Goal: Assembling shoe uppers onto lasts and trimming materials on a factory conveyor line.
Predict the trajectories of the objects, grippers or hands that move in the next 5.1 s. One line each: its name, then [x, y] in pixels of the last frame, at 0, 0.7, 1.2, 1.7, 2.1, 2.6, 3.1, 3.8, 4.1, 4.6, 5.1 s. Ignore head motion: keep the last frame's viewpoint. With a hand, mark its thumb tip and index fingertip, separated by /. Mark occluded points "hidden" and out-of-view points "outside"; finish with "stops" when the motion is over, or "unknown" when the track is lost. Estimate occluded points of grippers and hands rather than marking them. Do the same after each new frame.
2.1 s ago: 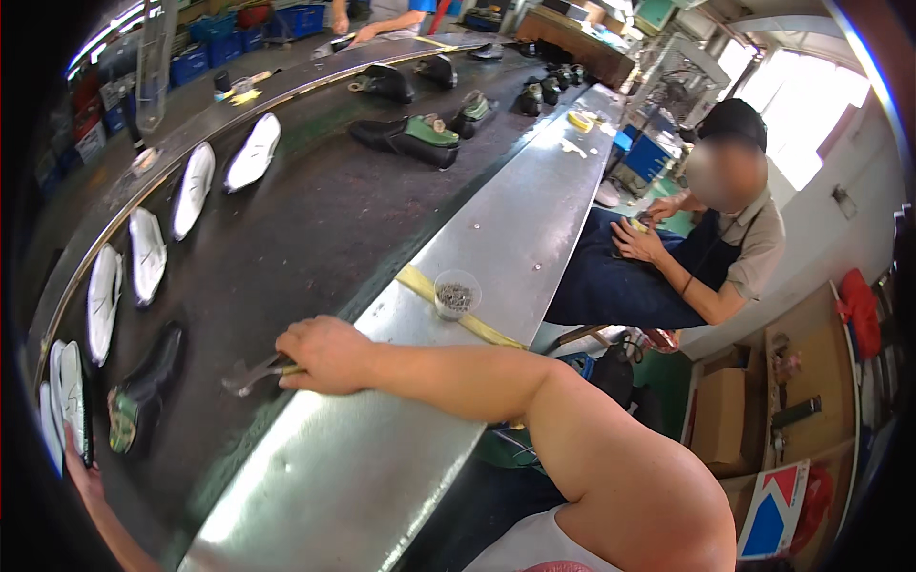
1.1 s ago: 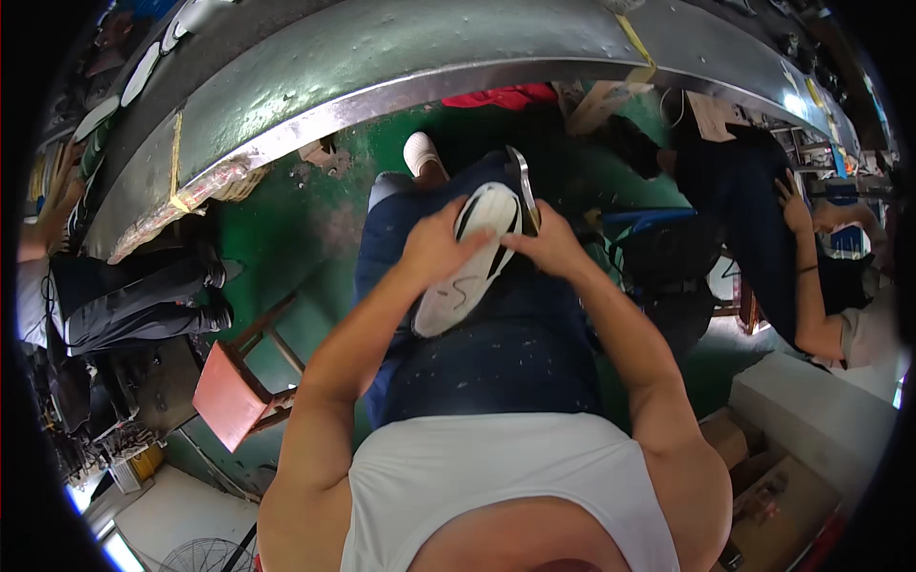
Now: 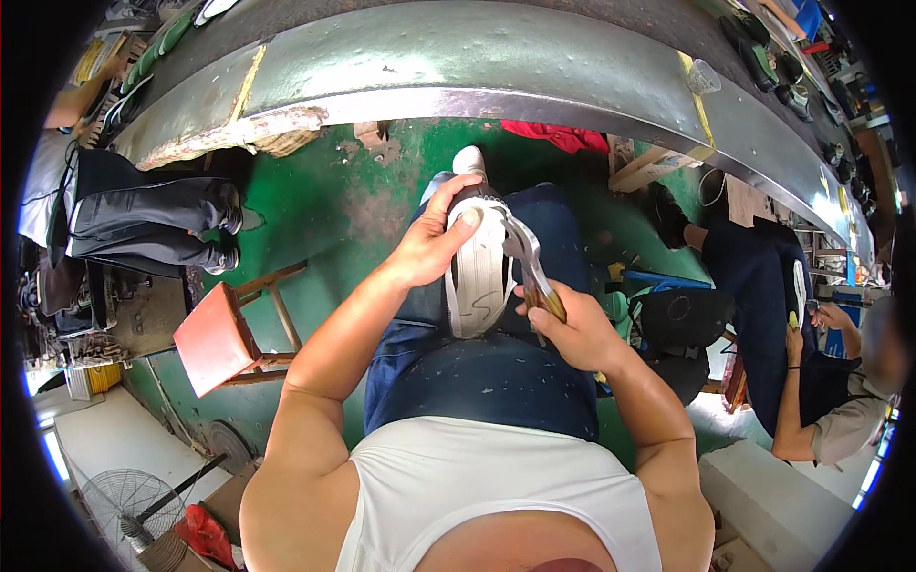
metal lasting pliers: [530, 265] [512, 249] [509, 249] [504, 250] [521, 226] [499, 245] [580, 262] [524, 299] [544, 268] [568, 236] [533, 267]
black shoe on last with white insole: [478, 265] [470, 261] [466, 262] [465, 261] [470, 261] [462, 253] [511, 261] [521, 265] stops
left hand: [480, 219]/[483, 181] [468, 231]/[464, 178] [461, 212]/[462, 181] [456, 221]/[461, 185] [462, 215]/[461, 183] [435, 265]/[433, 234] [485, 290]/[502, 239] [484, 252]/[486, 251] [499, 268]/[503, 237] [518, 281]/[533, 248] [496, 292]/[482, 249]
right hand: [536, 313]/[527, 291] [515, 274]/[506, 277] [505, 271]/[499, 270] [519, 281]/[527, 268] [524, 262]/[521, 258] [484, 267]/[498, 262] [568, 293]/[570, 282] [547, 323]/[553, 306] [560, 294]/[565, 277] [566, 260]/[572, 254] [544, 286]/[551, 279]

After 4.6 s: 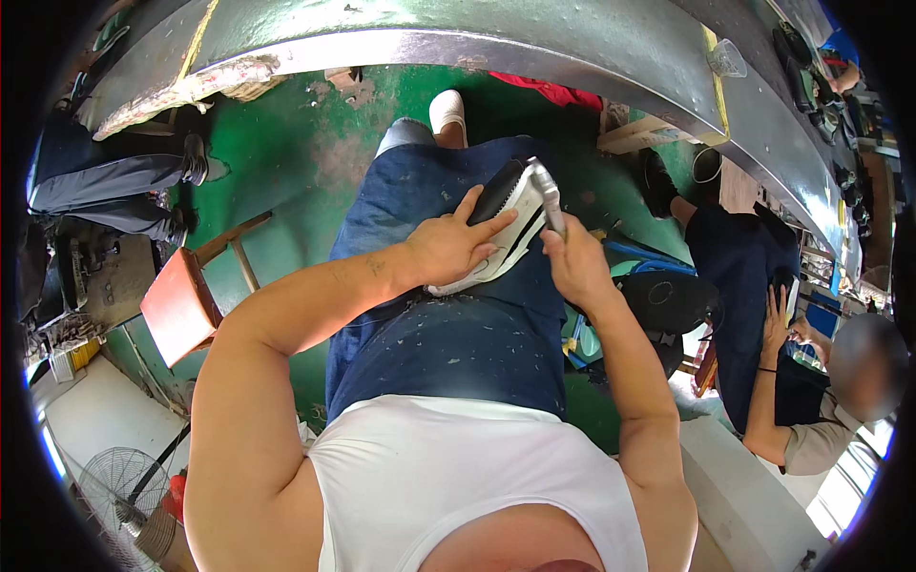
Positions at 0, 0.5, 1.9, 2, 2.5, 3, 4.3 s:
metal lasting pliers: [551, 204] [508, 237] [495, 239] [494, 241] [513, 244] [515, 188] [502, 300]
black shoe on last with white insole: [498, 229] [499, 229] [473, 228] [475, 226] [476, 230] [479, 232] [484, 235]
left hand: [491, 250]/[509, 213] [465, 260]/[452, 210] [461, 198]/[468, 177] [467, 196]/[466, 171] [476, 209]/[489, 179] [483, 211]/[460, 168] [473, 256]/[457, 204]
right hand: [546, 232]/[553, 224] [520, 260]/[527, 251] [498, 272]/[506, 264] [488, 273]/[495, 262] [524, 268]/[507, 273] [522, 214]/[524, 222] [513, 328]/[529, 318]

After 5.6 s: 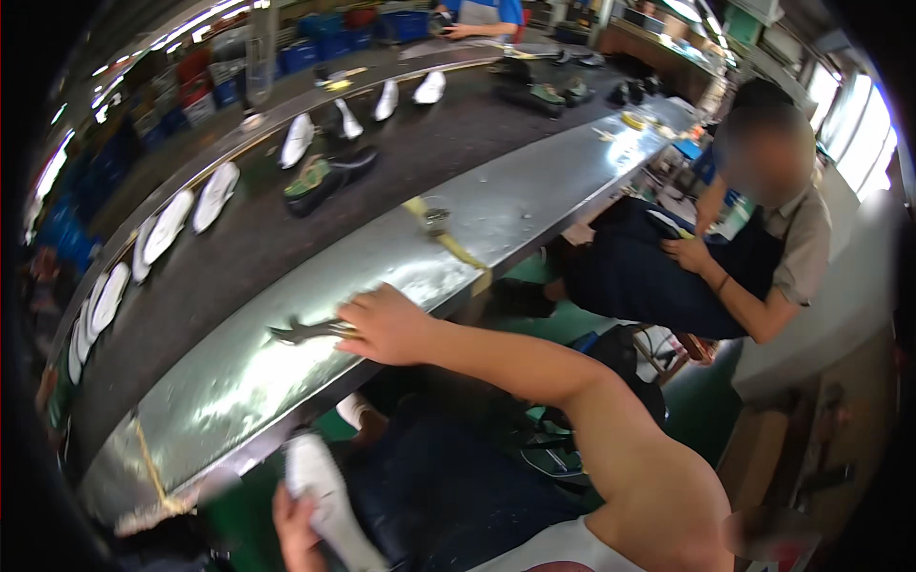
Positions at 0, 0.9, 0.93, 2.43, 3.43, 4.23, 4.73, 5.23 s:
metal lasting pliers: [315, 332] [287, 271] [287, 269] [408, 441] [452, 468] [410, 491] [427, 480] [413, 477]
black shoe on last with white insole: [329, 500] [168, 302] [166, 302] [167, 303] [167, 303] hidden hidden hidden
black shoe on last with white insole: [216, 196] [216, 196] [216, 196] [408, 517] [404, 504] stops
left hand: [305, 494]/[296, 474] [185, 270]/[172, 271] [183, 260]/[169, 260] [407, 522]/[383, 490] [375, 481]/[344, 448] [392, 505]/[348, 446] [374, 477]/[354, 445] [369, 478]/[351, 454]
right hand: [343, 349]/[348, 320] [303, 284]/[313, 263] [300, 285]/[310, 264] [419, 466]/[413, 437] [474, 500]/[460, 484] [432, 513]/[432, 507] [451, 509]/[440, 500] [436, 497]/[432, 487]

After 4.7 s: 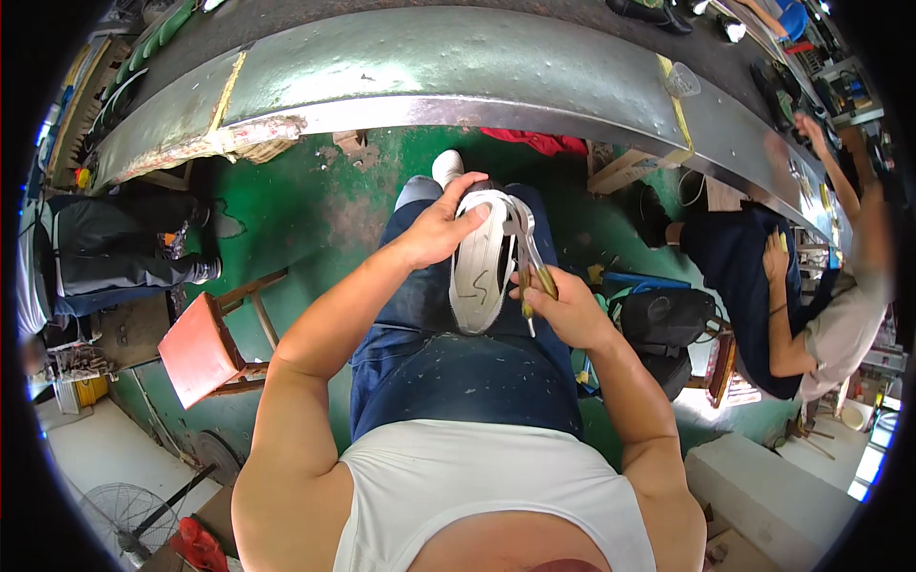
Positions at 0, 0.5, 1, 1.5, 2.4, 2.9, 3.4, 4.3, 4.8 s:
metal lasting pliers: [528, 255] [513, 243] [531, 292] [536, 247] [546, 260] [508, 281] [512, 260] [519, 230] [516, 255]
black shoe on last with white insole: [482, 260] [475, 262] [475, 264] [492, 297] [498, 263] [495, 261] [489, 254] [491, 259] [498, 261]
left hand: [487, 214]/[488, 177] [480, 212]/[480, 182] [477, 223]/[477, 190] [496, 340]/[479, 267] [474, 283]/[493, 247] [468, 260]/[476, 247] [462, 244]/[466, 231] [501, 287]/[509, 240] [479, 285]/[461, 253]
right hand: [527, 295]/[517, 282] [515, 276]/[517, 267] [547, 308]/[544, 283] [512, 282]/[516, 252] [524, 288]/[529, 279] [537, 301]/[543, 285] [528, 293]/[535, 273] [526, 254]/[537, 258] [520, 280]/[527, 282]

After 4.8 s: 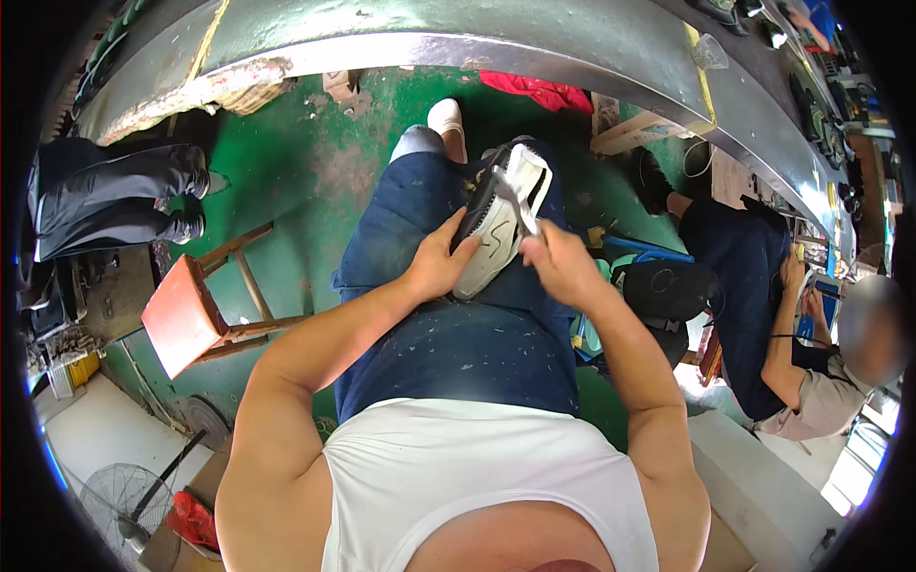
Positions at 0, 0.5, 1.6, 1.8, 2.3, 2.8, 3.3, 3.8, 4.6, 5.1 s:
metal lasting pliers: [521, 212] [572, 238] [545, 223] [526, 213] [522, 229] [531, 238] [536, 187] [525, 256] [528, 273] [520, 299]
black shoe on last with white insole: [501, 217] [502, 178] [503, 232] [490, 230] [491, 225] [492, 228] [492, 232] [491, 228] [498, 232] [497, 233]
left hand: [478, 242]/[459, 207] [470, 204]/[467, 123] [490, 205]/[477, 212] [478, 186]/[497, 195] [495, 186]/[496, 180] [509, 192]/[502, 187] [517, 203]/[498, 191] [517, 204]/[489, 190] [510, 230]/[495, 189] [490, 256]/[468, 195]
right hand: [525, 239]/[530, 242] [552, 275]/[552, 255] [558, 247]/[568, 262] [543, 241]/[559, 239] [520, 256]/[525, 266] [539, 260]/[516, 265] [550, 208]/[559, 226] [547, 285]/[552, 263] [546, 302]/[550, 287] [539, 322]/[546, 315]

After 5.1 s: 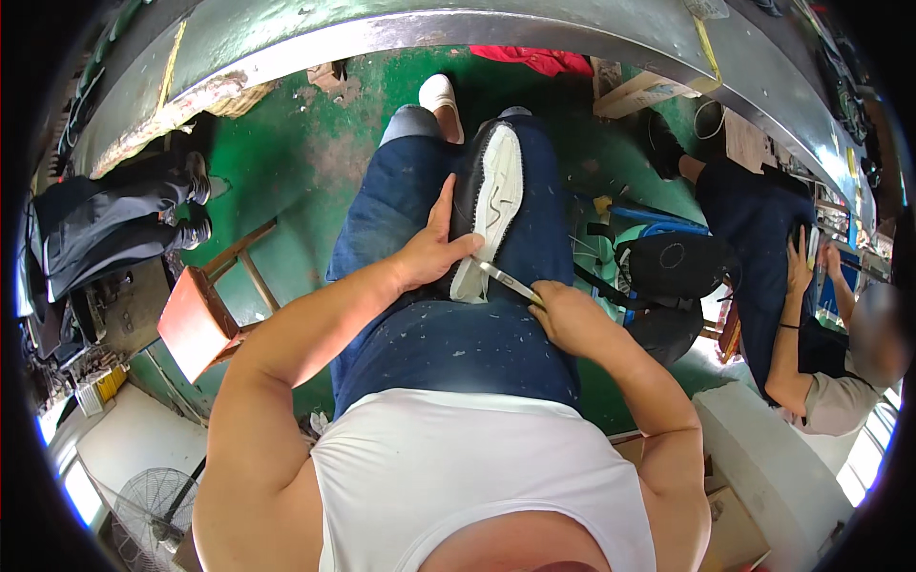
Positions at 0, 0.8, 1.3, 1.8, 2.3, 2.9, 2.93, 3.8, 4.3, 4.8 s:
metal lasting pliers: [511, 283] [527, 231] [568, 173] outside outside outside outside outside [507, 20] [536, 156]
black shoe on last with white insole: [485, 212] [489, 207] [439, 193] outside outside outside outside outside outside hidden
black shoe on last with white insole: hidden outside outside outside outside outside outside outside [395, 174] [445, 225]
left hand: [476, 239]/[450, 176] [480, 277]/[450, 191] [448, 147]/[446, 144] outside outside outside unknown
right hand: [532, 307]/[541, 299] [532, 277]/[543, 272] [568, 212]/[575, 208] outside outside outside outside outside [506, 46]/[528, 25] [528, 193]/[534, 172]

